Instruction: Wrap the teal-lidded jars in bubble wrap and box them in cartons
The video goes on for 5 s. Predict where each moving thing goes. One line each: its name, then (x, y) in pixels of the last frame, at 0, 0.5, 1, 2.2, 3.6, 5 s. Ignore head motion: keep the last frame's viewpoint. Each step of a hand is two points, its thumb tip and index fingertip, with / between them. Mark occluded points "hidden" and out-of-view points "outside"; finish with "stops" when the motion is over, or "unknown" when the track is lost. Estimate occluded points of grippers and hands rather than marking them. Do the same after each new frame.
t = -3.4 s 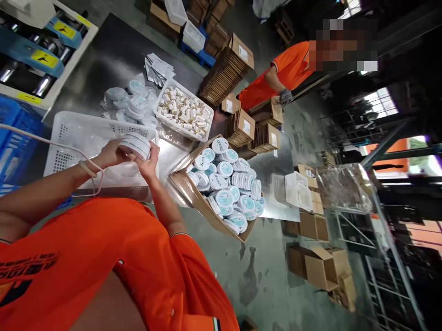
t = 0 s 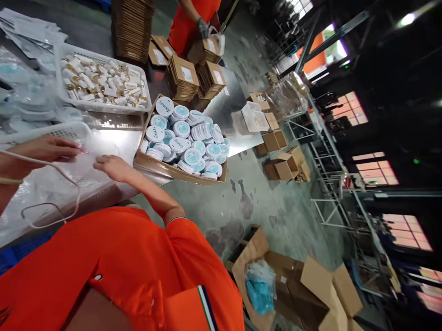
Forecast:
clear plastic bag: (82, 164) (86, 174) (92, 173) (85, 171) hidden hidden
stack of teal-and-white discs: (164, 107) (164, 107) (165, 109) (86, 163) hidden hidden
left hand: (81, 154)/(80, 150) (82, 171)/(81, 175) (89, 178)/(86, 177) unknown
right hand: (105, 171)/(97, 174) (156, 129)/(163, 129) (164, 115)/(169, 105) (83, 171)/(90, 155) (101, 170)/(98, 163) (176, 143)/(183, 139)

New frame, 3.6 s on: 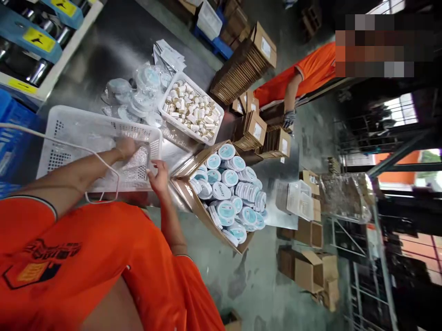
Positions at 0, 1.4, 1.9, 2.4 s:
clear plastic bag: (138, 161) hidden (145, 152) (154, 147)
stack of teal-and-white discs: hidden hidden (227, 206) (160, 144)
right hand: (148, 170)/(149, 163) (218, 185)/(225, 185) (225, 205)/(232, 207) (153, 159)/(168, 146)

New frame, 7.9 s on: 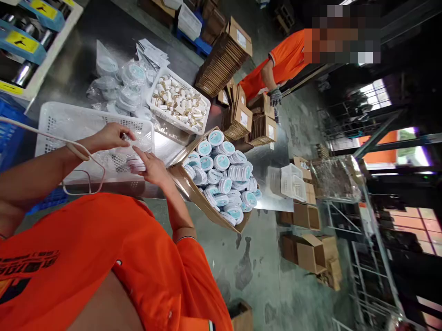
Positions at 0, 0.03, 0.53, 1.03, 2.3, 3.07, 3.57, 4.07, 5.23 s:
clear plastic bag: (130, 147) (130, 147) (134, 141) (143, 141) hidden hidden hidden hidden hidden
stack of teal-and-white discs: (137, 164) (136, 164) (141, 164) (147, 140) hidden hidden hidden hidden hidden
clear plastic bag: hidden hidden hidden hidden hidden (145, 152) (143, 145) (132, 155) (140, 146)
stack of teal-and-white discs: hidden hidden hidden hidden hidden hidden hidden (229, 160) (145, 144)
left hand: (130, 144)/(132, 141) (131, 146)/(133, 142) (122, 138)/(128, 128) (136, 145)/(142, 133) (102, 101)/(102, 93) (146, 150)/(135, 140) (135, 137)/(138, 137) (124, 155)/(129, 153) (128, 149)/(135, 138)
right hand: (137, 170)/(130, 150) (137, 170)/(130, 150) (142, 171)/(143, 153) (143, 148)/(153, 136) unknown

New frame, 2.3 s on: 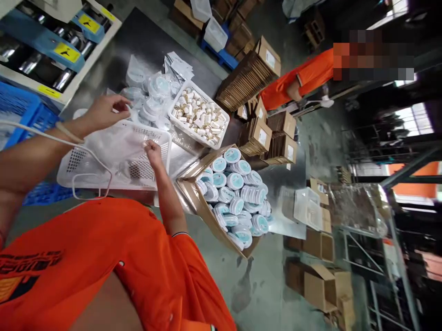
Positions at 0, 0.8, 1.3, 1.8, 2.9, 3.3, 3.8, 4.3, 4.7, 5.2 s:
clear plastic bag: hidden (159, 162) (155, 154) (143, 160) (157, 157) (158, 158) (157, 157) (141, 109) (105, 78) (109, 90)
stack of teal-and-white discs: hidden hidden hidden (240, 177) (162, 155) (158, 157) (157, 157) (140, 107) (106, 77) (110, 89)
clear plastic bag: hidden hidden hidden hidden hidden hidden hidden hidden (135, 163) (152, 146)
left hand: (130, 113)/(130, 105) (164, 166)/(154, 154) (156, 152)/(158, 152) (142, 164)/(146, 162) (145, 159)/(153, 148) (152, 165)/(161, 154) (154, 164)/(160, 154) (134, 117)/(141, 101) (125, 96)/(123, 85) (149, 147)/(143, 141)

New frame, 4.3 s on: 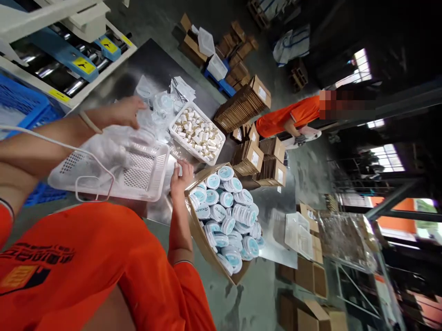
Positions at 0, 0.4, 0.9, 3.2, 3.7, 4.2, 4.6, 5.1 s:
clear plastic bag: (144, 120) (114, 89) (117, 99) stops
stack of teal-and-white discs: (144, 118) (116, 88) (118, 98) stops
clear plastic bag: hidden (130, 170) (149, 156) (146, 161) (130, 167) (135, 154) (143, 150) (148, 150)
stack of teal-and-white discs: hidden hidden hidden (156, 177) (145, 174) (139, 150) (146, 149) (148, 150)
left hand: (137, 126)/(146, 113) (131, 107)/(130, 97) (146, 156)/(141, 150) (134, 153)/(141, 156) (121, 154)/(123, 150) (130, 158)/(134, 145) (134, 147)/(138, 142) (141, 153)/(153, 142)
right hand: (171, 164)/(168, 162) (130, 164)/(133, 162) (155, 156)/(159, 163) (155, 184)/(163, 169) (147, 176)/(150, 164) unknown

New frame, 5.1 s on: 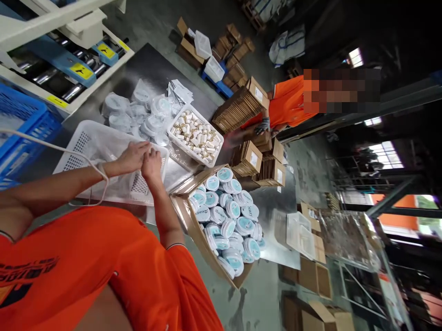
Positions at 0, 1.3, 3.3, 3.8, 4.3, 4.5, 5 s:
clear plastic bag: (147, 154) (144, 96) (144, 96) (144, 96) (144, 96) (144, 96) hidden
stack of teal-and-white discs: (147, 154) (144, 98) (144, 98) (144, 98) (144, 98) (144, 98) hidden
clear plastic bag: hidden (159, 169) hidden (154, 167) (156, 168) (158, 169) (146, 98)
stack of teal-and-white discs: hidden hidden hidden (240, 201) (161, 166) (158, 169) (145, 103)
left hand: (139, 157)/(152, 146) (146, 162)/(143, 157) unknown

